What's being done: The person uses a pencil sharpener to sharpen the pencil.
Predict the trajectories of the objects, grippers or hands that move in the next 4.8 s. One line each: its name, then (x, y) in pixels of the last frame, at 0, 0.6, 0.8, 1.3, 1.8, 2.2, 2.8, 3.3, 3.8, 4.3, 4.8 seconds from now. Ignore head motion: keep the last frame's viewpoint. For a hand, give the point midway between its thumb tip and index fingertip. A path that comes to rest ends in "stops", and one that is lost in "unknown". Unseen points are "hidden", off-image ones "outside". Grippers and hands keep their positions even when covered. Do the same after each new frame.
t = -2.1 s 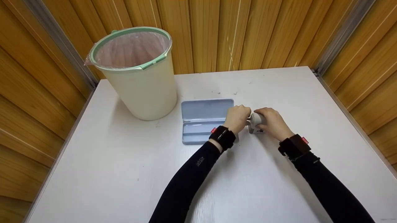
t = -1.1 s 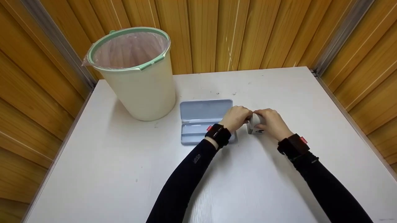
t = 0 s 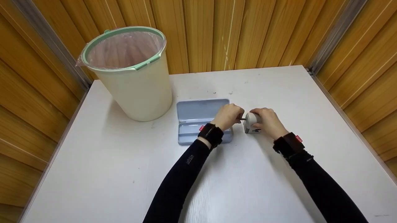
short dark pencil: (241, 119) (241, 119) (241, 120) (223, 118) (210, 119) (208, 115) (201, 117) (197, 123) (195, 132) (194, 136) (185, 139)
left hand: (244, 123) (243, 123) (242, 123) (223, 117) (211, 119) (212, 117) (208, 116) (200, 121) (199, 131) (198, 128) (188, 137)
right hand: (255, 121) (255, 122) (255, 121) (255, 121) (255, 121) (255, 121) (255, 121) (255, 121) (255, 121) (254, 119) (230, 128)

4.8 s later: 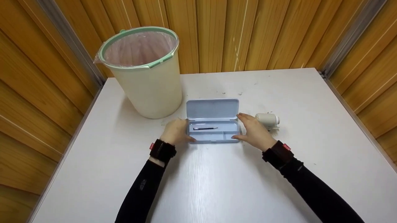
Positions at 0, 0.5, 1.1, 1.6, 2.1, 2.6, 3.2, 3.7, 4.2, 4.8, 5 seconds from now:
light blue pencil case: (213, 121) (212, 121) (205, 124) stops
white hand-crank pencil sharpener: (266, 121) (266, 121) (266, 121) (266, 121) (262, 123) (264, 124) (258, 123) (255, 123) (252, 123) stops
left hand: (196, 135) (195, 137) (188, 139) (211, 122) (233, 124) (242, 126) (253, 127) (257, 129) (252, 129) (243, 125) (245, 126)
right hand: (239, 128) (234, 135) (229, 134) (257, 119) (266, 121) (268, 122) (265, 121) (262, 121) (258, 122) (256, 129) (255, 126)

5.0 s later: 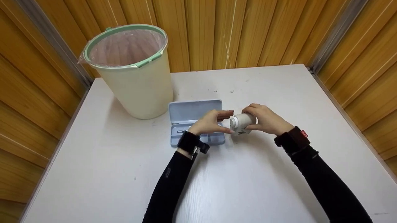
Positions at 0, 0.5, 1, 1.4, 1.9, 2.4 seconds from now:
white hand-crank pencil sharpener: (243, 123) (240, 120) (237, 116) (236, 115) (236, 113) (225, 108)
left hand: (237, 124) (238, 124) (235, 119) (235, 118) (236, 117) (224, 111)
right hand: (247, 124) (245, 121) (244, 120) (243, 122) (244, 119) (259, 116)

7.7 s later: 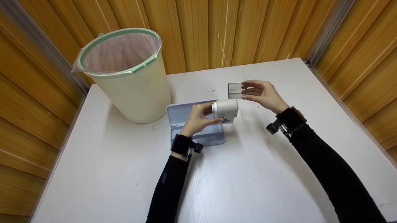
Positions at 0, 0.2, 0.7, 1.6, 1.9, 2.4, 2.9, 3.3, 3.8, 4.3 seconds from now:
white hand-crank pencil sharpener: (226, 110) (224, 110) (224, 109) (226, 109) (227, 109) (228, 109) (230, 110) (231, 111) (235, 114) (245, 117)
clear plastic shavings drawer: (238, 91) (242, 99) (243, 111) (239, 114) (239, 115) hidden hidden hidden hidden hidden
left hand: (225, 115) (224, 114) (224, 114) (225, 113) (226, 113) (227, 113) (228, 114) (229, 114) (233, 117) (215, 109)
right hand: (246, 92) (250, 101) (251, 113) (241, 114) (239, 115) (238, 115) (238, 116) (238, 112) (241, 115) (250, 118)

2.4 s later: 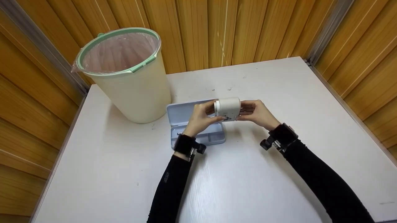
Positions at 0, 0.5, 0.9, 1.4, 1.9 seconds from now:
white hand-crank pencil sharpener: (228, 108) (230, 110) (231, 110) (235, 113) (245, 116)
left hand: (227, 112) (228, 113) (229, 113) (233, 116) (215, 109)
right hand: (238, 114) (238, 115) (238, 111) (241, 114) (250, 117)

